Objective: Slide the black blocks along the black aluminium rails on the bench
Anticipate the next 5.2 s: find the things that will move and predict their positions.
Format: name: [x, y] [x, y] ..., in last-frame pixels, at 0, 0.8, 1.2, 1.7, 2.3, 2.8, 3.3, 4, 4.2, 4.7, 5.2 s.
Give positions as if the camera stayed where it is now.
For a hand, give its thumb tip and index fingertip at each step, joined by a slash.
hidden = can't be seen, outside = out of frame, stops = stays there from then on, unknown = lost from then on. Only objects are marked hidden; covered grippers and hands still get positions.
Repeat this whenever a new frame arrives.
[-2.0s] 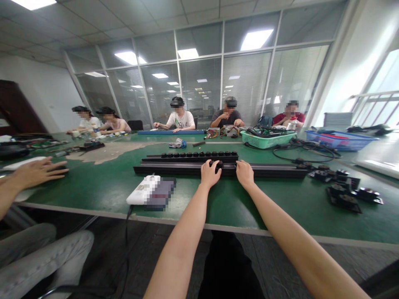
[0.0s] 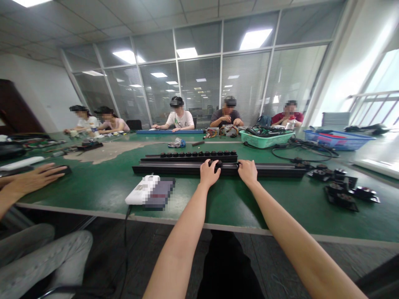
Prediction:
small black slider block: [239, 165] [242, 165] [243, 165] [244, 165] [246, 164] [247, 165] stops
right hand: [242, 165]/[238, 161] [246, 166]/[242, 161] [247, 166]/[243, 161] [247, 166]/[243, 161] [249, 166]/[245, 161] [250, 166]/[247, 161] stops

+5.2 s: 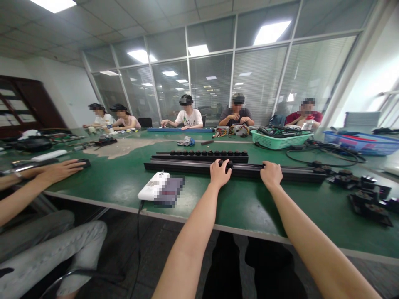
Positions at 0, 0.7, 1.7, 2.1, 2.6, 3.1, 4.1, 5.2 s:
small black slider block: [263, 166] [264, 166] [266, 165] [266, 167] [267, 167] [268, 166] [271, 167] [276, 168]
right hand: [266, 168]/[262, 162] [268, 168]/[265, 162] [267, 166]/[263, 163] [267, 166]/[262, 162] [268, 166]/[264, 162] [269, 166]/[265, 162] [272, 167]/[268, 163] [279, 168]/[275, 163]

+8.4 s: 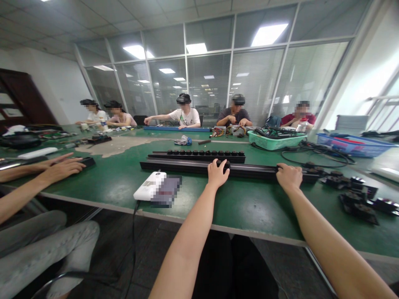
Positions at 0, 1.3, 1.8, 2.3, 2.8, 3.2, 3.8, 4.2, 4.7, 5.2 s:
small black slider block: [279, 169] [278, 169] [279, 170] [281, 171] [281, 171] [281, 171] [282, 172] [282, 171] [284, 170] [287, 172]

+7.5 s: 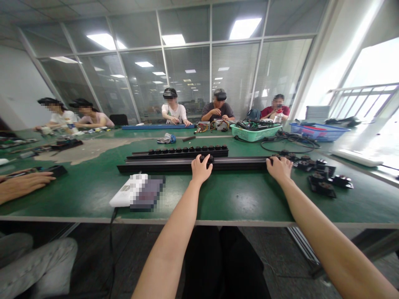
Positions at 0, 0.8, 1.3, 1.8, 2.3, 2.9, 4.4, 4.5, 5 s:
small black slider block: [271, 162] [273, 162] [275, 162] [276, 163] [279, 162] [282, 162] [288, 157] [288, 157] hidden
right hand: [269, 159]/[271, 159] [270, 159]/[277, 159] [271, 160]/[277, 160] [273, 160]/[280, 160] [276, 159]/[282, 160] [280, 159]/[284, 160] [287, 156]/[291, 155] [287, 156]/[291, 155] [297, 159]/[302, 156]

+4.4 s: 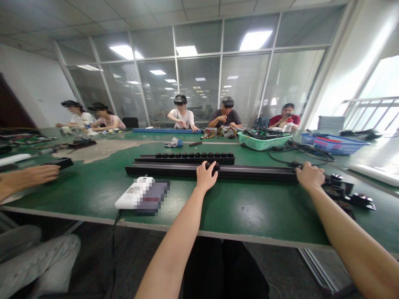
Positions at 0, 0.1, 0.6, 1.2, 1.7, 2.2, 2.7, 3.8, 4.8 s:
small black slider block: [215, 168] [215, 167] [215, 168] [216, 168] [208, 164] [213, 167] stops
right hand: [299, 168]/[304, 167] [299, 168]/[304, 166] [310, 171]/[316, 169] [289, 159]/[287, 154] [212, 161]/[208, 160] [214, 165]/[214, 158] [215, 165]/[216, 162] stops

